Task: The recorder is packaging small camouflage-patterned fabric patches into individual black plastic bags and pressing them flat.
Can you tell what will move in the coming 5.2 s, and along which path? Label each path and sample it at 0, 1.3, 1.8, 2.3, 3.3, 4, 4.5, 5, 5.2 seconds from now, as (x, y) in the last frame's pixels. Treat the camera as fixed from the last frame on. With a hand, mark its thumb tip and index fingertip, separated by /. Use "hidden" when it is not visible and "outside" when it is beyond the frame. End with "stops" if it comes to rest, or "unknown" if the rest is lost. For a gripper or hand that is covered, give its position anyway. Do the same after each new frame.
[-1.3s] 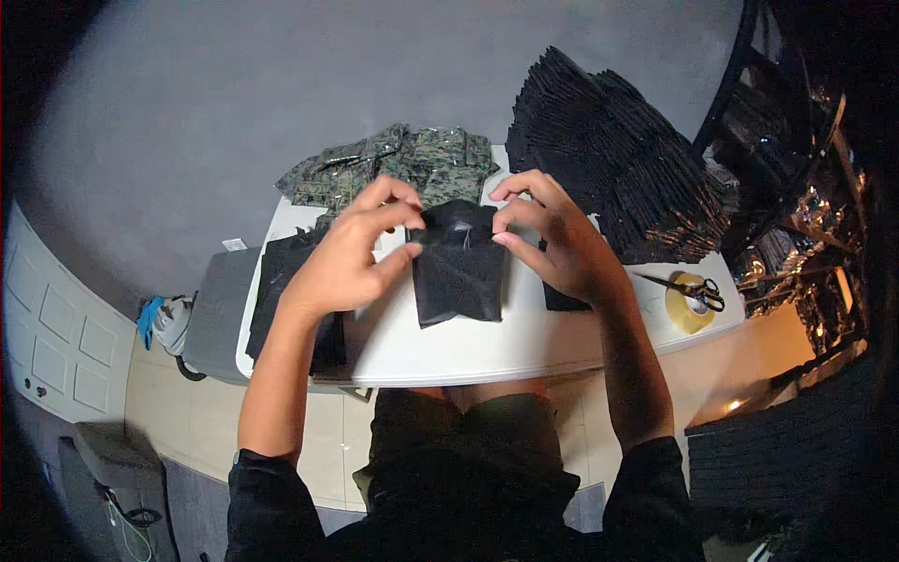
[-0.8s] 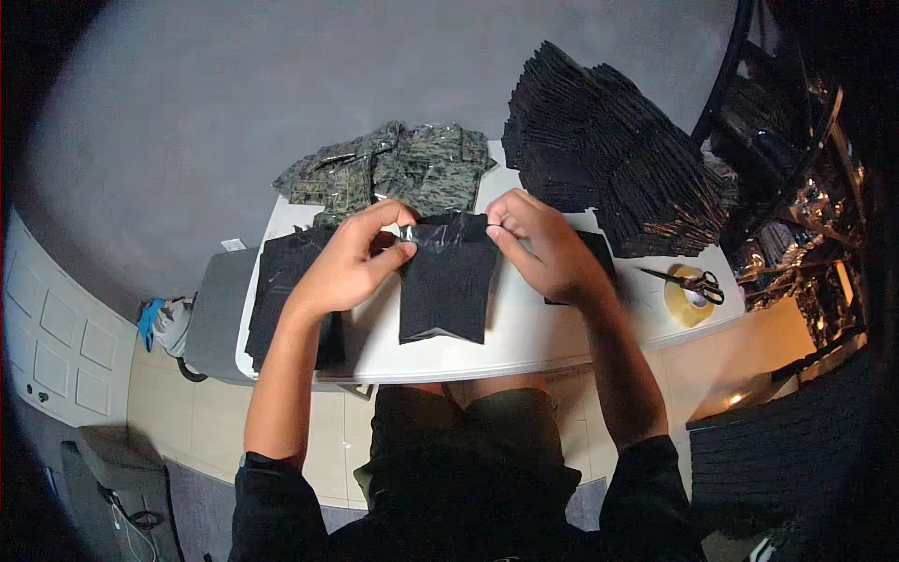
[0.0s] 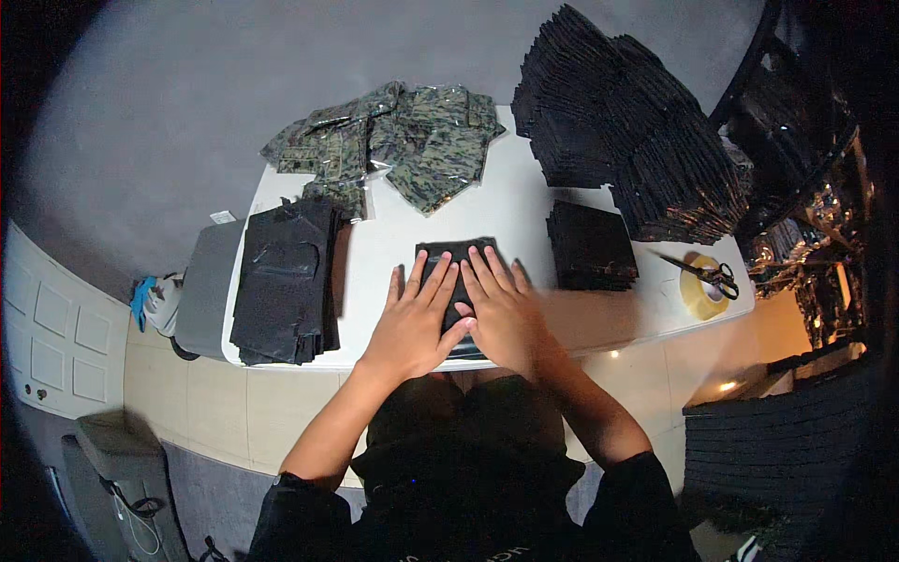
black plastic bag with fabric inside: (455, 295) (468, 263) (466, 265) (467, 265) (470, 277) (457, 317) stops
left hand: (467, 320)/(451, 265) (420, 273)/(422, 208) (434, 274)/(450, 248) (412, 253)/(410, 241) (416, 252)/(412, 243) (435, 328)/(431, 305) (473, 323)/(435, 267) (472, 338)/(435, 269) (458, 374)/(440, 298)
right hand: (463, 313)/(467, 264) (506, 275)/(506, 215) (508, 269)/(511, 254) (526, 253)/(533, 240) (517, 253)/(521, 242) (491, 345)/(499, 329) (446, 304)/(446, 259) (455, 319)/(452, 269) (475, 352)/(466, 295)

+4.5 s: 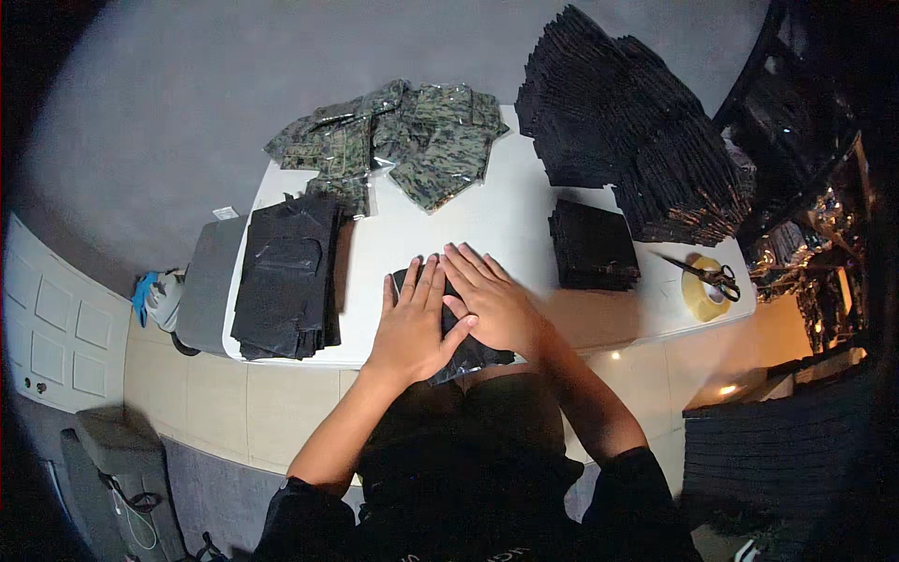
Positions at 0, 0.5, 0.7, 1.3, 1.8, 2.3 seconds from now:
black plastic bag with fabric inside: (449, 319) (448, 319) (451, 314) (465, 291) stops
left hand: (474, 321)/(436, 264) (473, 335)/(437, 266) (458, 372)/(441, 295) (414, 304)/(416, 284) (435, 303)/(442, 260) (446, 300)/(447, 279)
right hand: (447, 301)/(448, 256) (455, 316)/(453, 267) (476, 349)/(467, 293) (521, 299)/(522, 286) (503, 312)/(495, 275) (493, 293)/(497, 278)

